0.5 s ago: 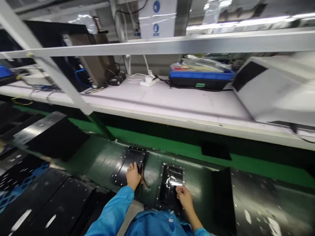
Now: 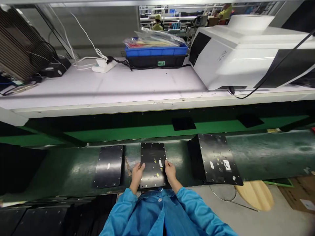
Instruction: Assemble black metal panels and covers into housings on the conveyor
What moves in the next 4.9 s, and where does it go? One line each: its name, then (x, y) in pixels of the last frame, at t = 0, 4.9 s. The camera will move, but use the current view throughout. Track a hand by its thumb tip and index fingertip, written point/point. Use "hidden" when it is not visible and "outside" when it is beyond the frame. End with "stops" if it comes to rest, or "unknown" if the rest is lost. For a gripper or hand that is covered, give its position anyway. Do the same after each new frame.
black cover with yellow stickers: (153, 165) (222, 160)
left hand: (145, 163)/(145, 165) (104, 152)/(102, 152)

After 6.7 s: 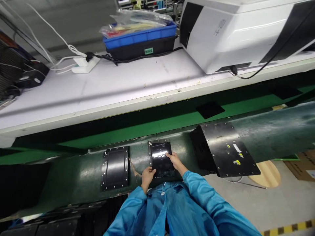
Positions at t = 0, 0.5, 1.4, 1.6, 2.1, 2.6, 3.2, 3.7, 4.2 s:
black cover with white label: (116, 168) (116, 168) (116, 168) (116, 168) (116, 168) (116, 168) (116, 168) (115, 166) (140, 164)
left hand: (157, 169)/(153, 170) (153, 172)/(150, 174) (154, 176)/(151, 179) (155, 176)/(151, 179) (152, 155)/(147, 149) (151, 150)/(149, 149) (148, 149)/(146, 147) (127, 173)/(118, 169) unknown
right hand: (165, 152)/(166, 154) (161, 151)/(163, 151) (172, 174)/(176, 173) (172, 174)/(175, 173) (167, 151)/(169, 143) (165, 148)/(166, 144) (165, 145)/(167, 143) (171, 176)/(176, 171) (159, 161)/(158, 165)

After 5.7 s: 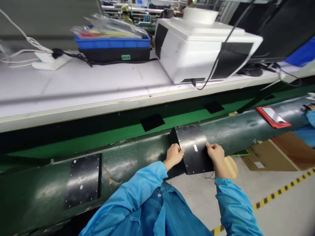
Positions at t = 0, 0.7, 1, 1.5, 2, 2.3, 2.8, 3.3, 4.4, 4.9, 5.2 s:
black cover with small white stickers: (84, 180) (88, 172) (104, 169) (119, 167) (111, 169) (101, 178) stops
black slotted metal frame: hidden hidden hidden (123, 169) (119, 167) (121, 168) (137, 160) stops
glossy black panel: (153, 123) (153, 123) (153, 123) (153, 123) (153, 123) (153, 123) (153, 123) (133, 129) (146, 161) (141, 164) (140, 164)
left hand: (183, 150)/(180, 152) (89, 172)/(71, 179) (106, 169)/(91, 172) (120, 169)/(122, 162) (107, 172)/(111, 174) (85, 185)/(91, 184) (110, 144)/(108, 139) (125, 134)/(121, 122) (127, 174)/(128, 179) (130, 172)/(125, 177) (132, 169)/(127, 175)
right hand: (207, 141)/(208, 147) (118, 170)/(121, 169) (111, 167)/(116, 169) (121, 168)/(122, 164) (104, 167)/(111, 161) (115, 159)/(118, 157) (144, 148)/(144, 148) (147, 155)/(148, 152) unknown

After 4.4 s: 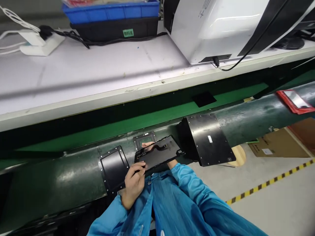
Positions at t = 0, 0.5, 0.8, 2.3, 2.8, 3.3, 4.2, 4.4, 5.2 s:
glossy black panel: (158, 153) (150, 154) (148, 154) (146, 160) (148, 154) (148, 153) (150, 155) stops
left hand: (143, 170)/(146, 174) (144, 165)/(139, 169) (144, 161)/(140, 166) (139, 148)/(144, 152) (147, 154)/(146, 153) (144, 163)/(138, 164) (144, 171)/(142, 170) (144, 171)/(142, 169) (139, 143)/(135, 138)

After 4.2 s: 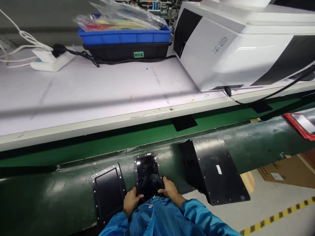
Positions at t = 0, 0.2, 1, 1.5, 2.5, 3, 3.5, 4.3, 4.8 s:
black cover with small white stickers: (109, 193) (109, 193) (109, 193) (109, 193) (108, 189) (113, 189) (144, 179) (173, 183) hidden
glossy black panel: (149, 178) (148, 177) (149, 178) (147, 177) (147, 172) (147, 172) hidden hidden hidden
left hand: (140, 196)/(138, 195) (140, 197)/(139, 193) (138, 162)/(134, 156) (137, 158)/(135, 157) (107, 202)/(93, 205) (108, 208)/(111, 197) (133, 178)/(135, 178) (158, 193)/(156, 182) (197, 178)/(195, 167)
right hand: (160, 193)/(162, 183) (161, 193)/(161, 182) (155, 163)/(158, 155) (152, 157)/(154, 153) (124, 193)/(123, 187) unknown

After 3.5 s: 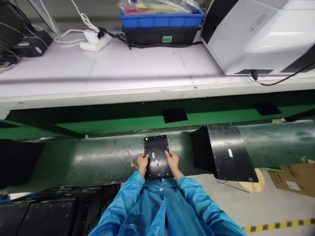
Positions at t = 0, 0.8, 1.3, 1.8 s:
black cover with small white stickers: (157, 157) (203, 157) hidden hidden
left hand: (147, 155)/(148, 155) (174, 161)/(171, 155) (210, 155)/(209, 147) (65, 190)/(66, 185)
right hand: (166, 150)/(165, 155) (202, 149)/(204, 149) unknown

